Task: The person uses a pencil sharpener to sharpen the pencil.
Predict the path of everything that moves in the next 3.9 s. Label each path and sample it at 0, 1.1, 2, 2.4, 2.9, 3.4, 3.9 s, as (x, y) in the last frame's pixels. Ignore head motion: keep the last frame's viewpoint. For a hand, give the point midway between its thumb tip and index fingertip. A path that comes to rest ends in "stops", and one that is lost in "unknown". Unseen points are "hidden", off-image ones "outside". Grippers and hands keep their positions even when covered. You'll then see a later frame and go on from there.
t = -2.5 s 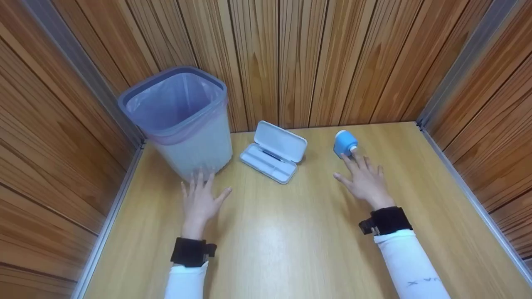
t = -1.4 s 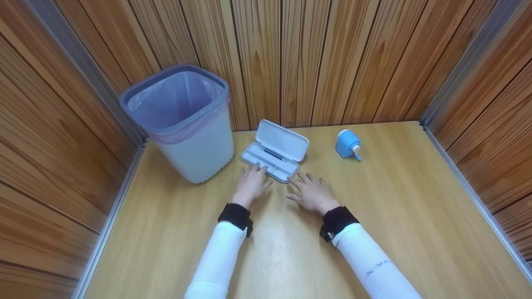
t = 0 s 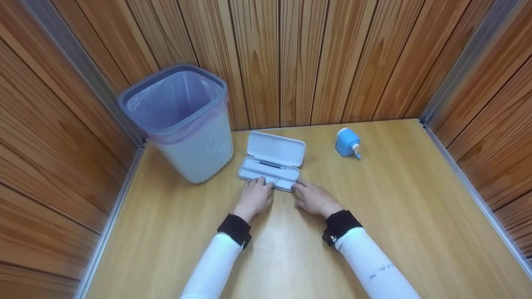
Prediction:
light gray hinged pencil case: (272, 163) (253, 178) stops
red and white pencil: (269, 165) (252, 182) (250, 185) (251, 185) (251, 185) hidden hidden
left hand: (277, 189) (268, 212) (265, 215) (263, 207) (261, 191) stops
right hand: (297, 194) (288, 204) (286, 206) (285, 206) (295, 185) (327, 151) (344, 143)

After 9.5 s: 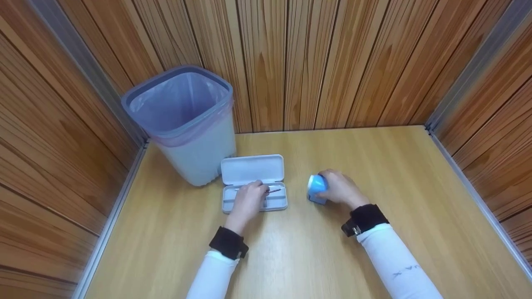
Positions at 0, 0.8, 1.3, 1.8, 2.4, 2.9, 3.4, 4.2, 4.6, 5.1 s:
blue hand-crank pencil sharpener: (318, 188) (312, 199) stops
red and white pencil: (263, 193) (273, 195) (278, 199) (284, 199) stops
left hand: (272, 192) (280, 196) (284, 200) (289, 201) (294, 199) (295, 202) (290, 200) stops
right hand: (320, 185) (311, 197) (312, 198) (312, 198) (312, 198) (312, 198) (312, 198) (309, 202) stops

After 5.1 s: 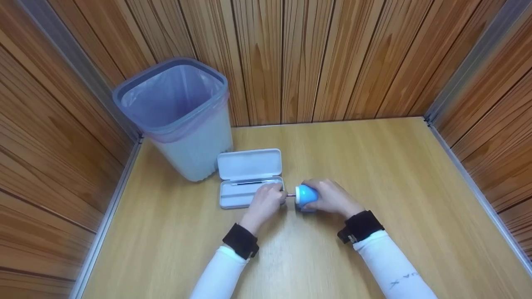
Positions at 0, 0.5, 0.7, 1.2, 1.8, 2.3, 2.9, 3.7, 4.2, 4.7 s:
red and white pencil: (283, 195) (284, 195) (284, 195) (286, 195) (287, 195) (286, 195) (283, 195) (276, 196) (272, 196) (269, 196)
left hand: (289, 195) (291, 195) (292, 195) (294, 194) (294, 195) (295, 194) (290, 195) (284, 192) (303, 191) (308, 193)
right hand: (306, 197) (305, 197) (304, 198) (305, 197) (304, 198) (304, 198) (300, 198) (297, 196) (317, 200) (320, 207)

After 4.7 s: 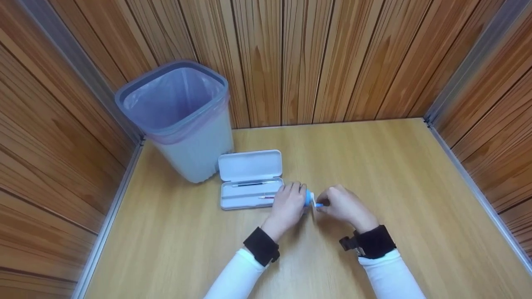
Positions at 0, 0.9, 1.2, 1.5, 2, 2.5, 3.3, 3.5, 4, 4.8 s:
right hand: (320, 208) (321, 207) (320, 203) (321, 200) (321, 196) (320, 187) (320, 188) (320, 186) (319, 183) (316, 182)

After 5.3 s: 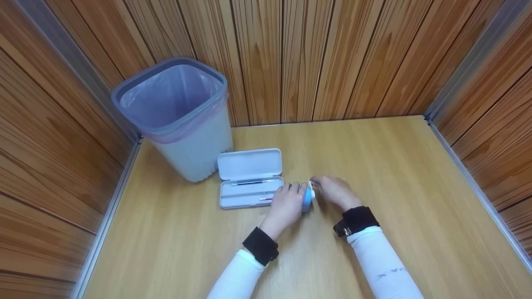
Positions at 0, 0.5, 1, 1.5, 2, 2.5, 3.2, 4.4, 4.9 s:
right hand: (316, 182) (317, 189) (321, 201) (319, 204) (319, 209) (319, 214) (321, 216) (323, 204) (322, 198)

